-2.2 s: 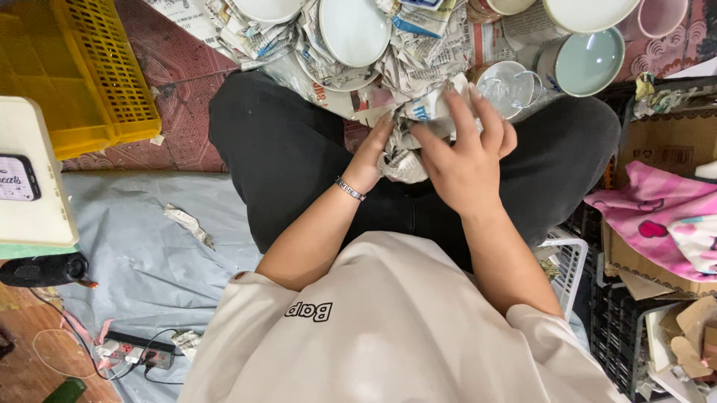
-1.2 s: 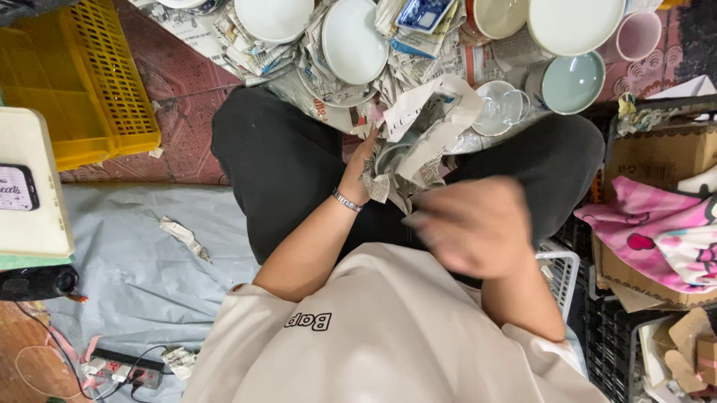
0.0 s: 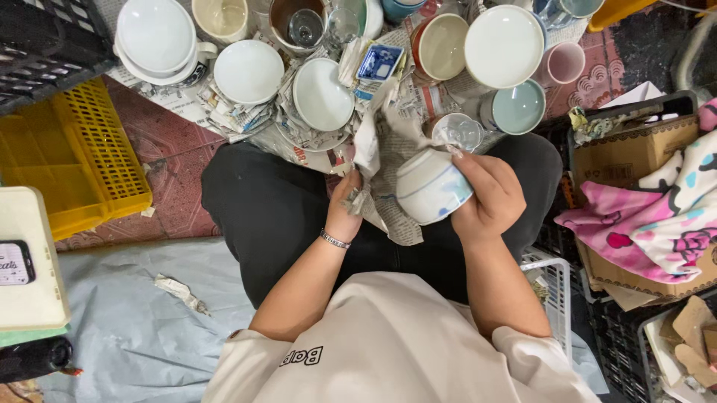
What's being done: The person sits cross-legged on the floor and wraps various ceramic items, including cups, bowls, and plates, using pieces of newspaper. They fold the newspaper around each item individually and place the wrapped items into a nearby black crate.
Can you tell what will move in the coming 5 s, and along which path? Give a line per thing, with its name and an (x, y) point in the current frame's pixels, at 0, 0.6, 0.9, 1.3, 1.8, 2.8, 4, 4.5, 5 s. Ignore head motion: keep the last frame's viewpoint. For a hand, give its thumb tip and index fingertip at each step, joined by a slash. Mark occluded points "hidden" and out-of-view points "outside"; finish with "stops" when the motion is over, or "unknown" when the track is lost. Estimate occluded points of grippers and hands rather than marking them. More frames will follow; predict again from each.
newspaper sheet with blue headline: (383, 168) (364, 164) (379, 170) (389, 181) (392, 178) (397, 177) (286, 239) (277, 239) (284, 231)
white ceramic cup with blue pattern: (432, 187) (536, 141) (566, 111) (543, 111) (533, 108) (529, 102) stops
left hand: (354, 171)/(371, 177) (351, 174)/(363, 166) (349, 172)/(364, 163) (352, 169)/(365, 162) (353, 172)/(365, 162) (358, 176)/(364, 173) (255, 281)/(255, 276) (220, 268)/(227, 274) (222, 265)/(169, 262)
right hand: (452, 167)/(458, 151) (562, 133)/(569, 113) (571, 118)/(582, 102) (556, 122)/(572, 96) (558, 113)/(561, 98) (480, 178)/(492, 175) (333, 213)/(327, 206) (333, 202)/(335, 212) (333, 202)/(333, 207)

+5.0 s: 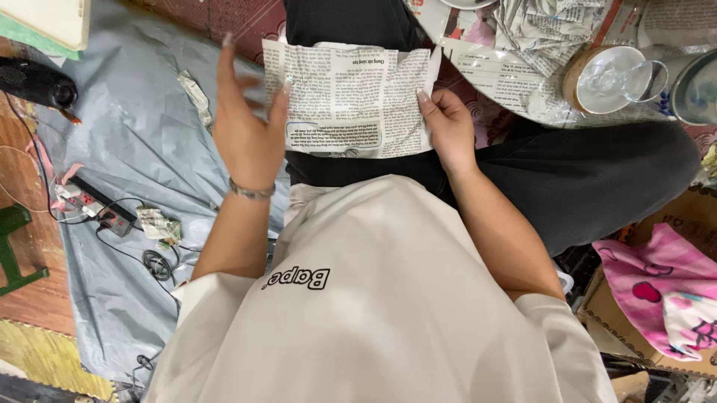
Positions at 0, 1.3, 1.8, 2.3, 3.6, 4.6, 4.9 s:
newspaper sheet with blue headline: (352, 101) (371, 85) (383, 55) (347, 96) (352, 102) (346, 109) (345, 113)
left hand: (287, 90)/(230, 50) (371, 142)/(344, 78) (384, 122)/(350, 67) (373, 137)/(361, 97) (357, 166)/(302, 80) (354, 176)/(352, 118) (352, 170)/(350, 99)
right hand: (422, 97)/(417, 104) (444, 93)/(437, 96) (405, 114)/(412, 87) (409, 131)/(393, 113) (386, 149)/(361, 123) (401, 110)/(369, 102) (389, 131)/(366, 123)

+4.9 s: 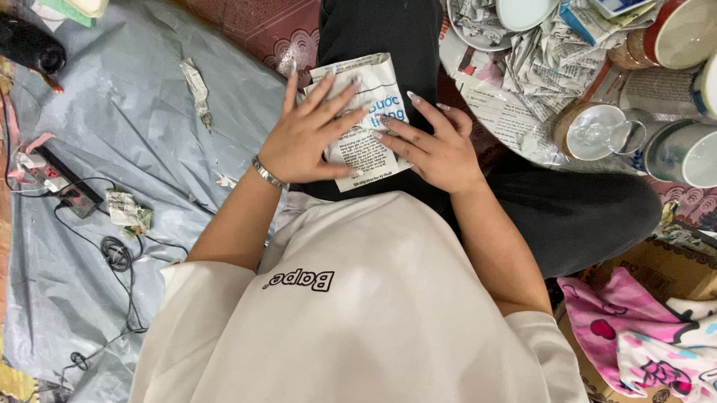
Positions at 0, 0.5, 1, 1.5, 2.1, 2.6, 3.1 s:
newspaper sheet with blue headline: (361, 123) (367, 118) (370, 122) (378, 111) (375, 118) (383, 124) (469, 138)
left hand: (357, 177)/(367, 112) (363, 146)/(375, 87) (357, 155)/(363, 135) (351, 119)/(340, 126) (363, 110)/(348, 122) (369, 112)/(381, 78) (453, 151)/(450, 146)
right hand: (398, 147)/(380, 135) (400, 141)/(385, 127) (401, 142)/(403, 130) (403, 138)/(411, 123) (404, 125)/(405, 134) (406, 139)/(407, 132) (481, 163)/(505, 133)

